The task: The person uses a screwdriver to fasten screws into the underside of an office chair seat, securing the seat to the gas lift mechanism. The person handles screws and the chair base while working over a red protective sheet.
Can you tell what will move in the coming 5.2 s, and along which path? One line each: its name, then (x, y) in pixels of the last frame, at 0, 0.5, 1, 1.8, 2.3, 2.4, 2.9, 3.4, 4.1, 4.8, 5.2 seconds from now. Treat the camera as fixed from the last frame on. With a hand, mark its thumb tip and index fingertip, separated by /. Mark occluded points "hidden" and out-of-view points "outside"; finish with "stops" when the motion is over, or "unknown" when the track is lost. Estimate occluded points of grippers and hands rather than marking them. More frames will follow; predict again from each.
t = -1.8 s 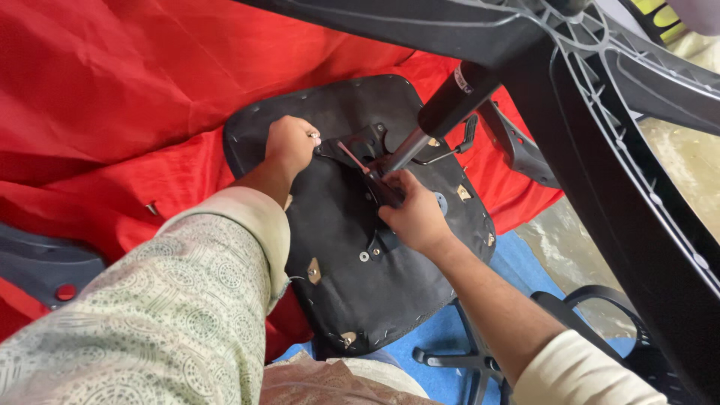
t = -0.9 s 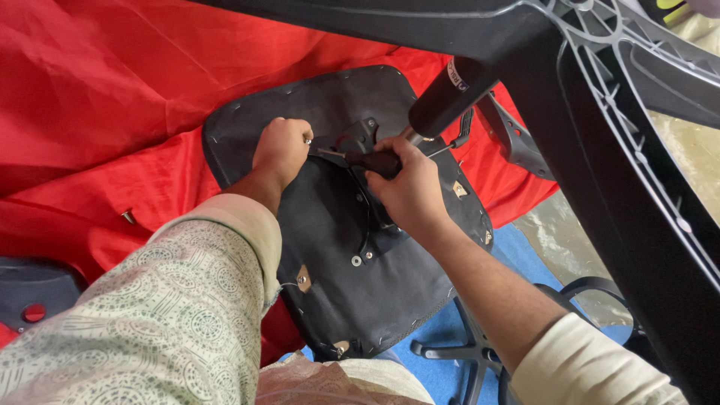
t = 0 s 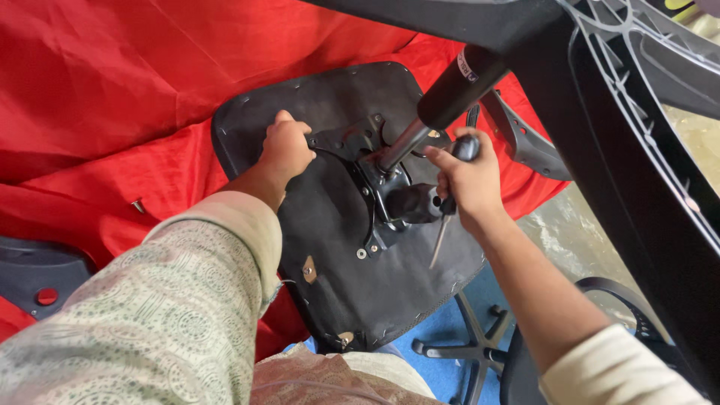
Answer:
black-handled screwdriver: (450, 202) (449, 188) (446, 184) (456, 220) (439, 228) (440, 228) (433, 234) (428, 231) (428, 239) (423, 227) (416, 234)
small dark screw: (301, 129) (303, 142) (326, 177) (365, 239) (381, 244) stops
left hand: (306, 148)/(308, 131) (308, 150)/(304, 135) (304, 145)/(304, 140) (368, 245)/(370, 244) (375, 250)/(384, 243) (375, 250)/(385, 244) (375, 250)/(386, 242) stops
right hand: (431, 152)/(454, 138) (404, 136)/(422, 130) (406, 136)/(420, 133) (496, 195)/(500, 184) (453, 215)/(476, 205) (451, 213)/(475, 205) (442, 209)/(457, 218) (433, 209)/(453, 214) (429, 246)/(427, 229) (426, 212)/(433, 197) (417, 231)/(420, 207)

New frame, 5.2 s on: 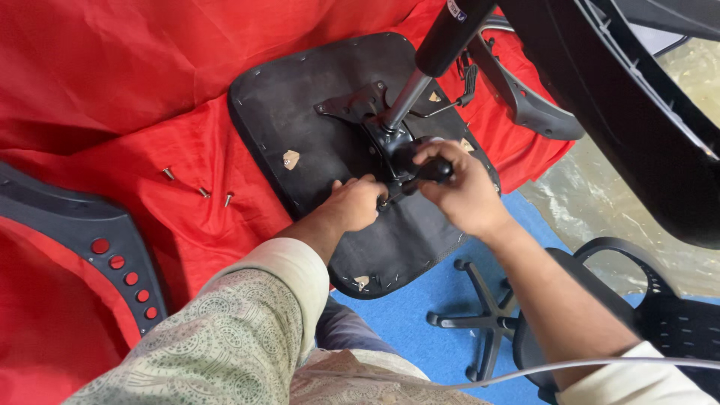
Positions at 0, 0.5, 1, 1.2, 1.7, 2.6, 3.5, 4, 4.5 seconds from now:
black-handled screwdriver: (414, 185) (411, 186) (403, 192) (403, 193) (405, 191) (464, 197) (437, 142) stops
small dark screw: (381, 204) (381, 205) (381, 201) (381, 202) (383, 201) hidden hidden hidden (317, 105)
left hand: (375, 214)/(383, 202) (366, 210)/(383, 204) (370, 207)/(383, 200) (371, 205)/(383, 198) (369, 207)/(380, 204) (352, 136)/(329, 119) (327, 109)/(309, 106) (323, 112)/(312, 99) (323, 111)/(313, 98)
right hand: (415, 181)/(417, 158) (417, 190)/(416, 167) (396, 203)/(402, 188) (397, 206)/(396, 182) (395, 202)/(415, 169) (438, 114)/(455, 121) (410, 60)/(429, 61) stops

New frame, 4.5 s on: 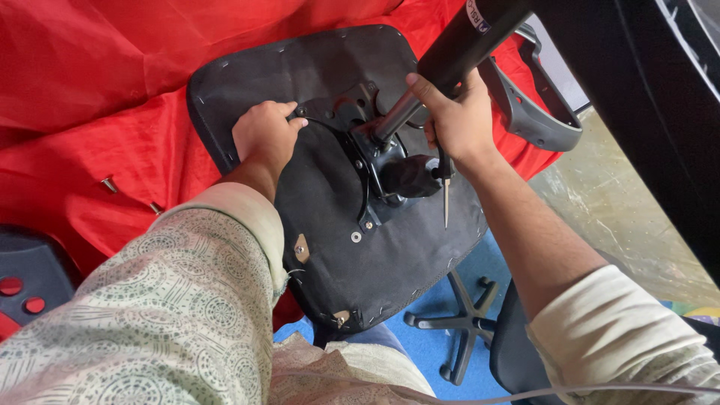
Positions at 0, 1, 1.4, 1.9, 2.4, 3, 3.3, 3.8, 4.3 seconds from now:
black-handled screwdriver: (446, 168) (441, 197) (427, 202) (423, 210) (420, 212) (410, 213) (415, 210) (408, 210) (412, 200)
small dark screw: (298, 113) (349, 199) (362, 225) (366, 230) (366, 229) (365, 229) (367, 226) (367, 226) (367, 219)
left hand: (305, 120)/(293, 104) (355, 208)/(355, 200) (363, 229)/(369, 222) (364, 238)/(372, 227) (368, 234)/(377, 222) (363, 237)/(374, 223) (362, 236)/(372, 222) (360, 234)/(374, 219) (354, 230)/(370, 215)
right hand: (412, 77)/(434, 78) (458, 149)/(468, 123) (448, 182)/(462, 165) (443, 199)/(454, 182) (436, 211)/(446, 195) (418, 209)/(423, 180) (417, 196)/(436, 171) (404, 190)/(423, 171) (419, 188)/(435, 167)

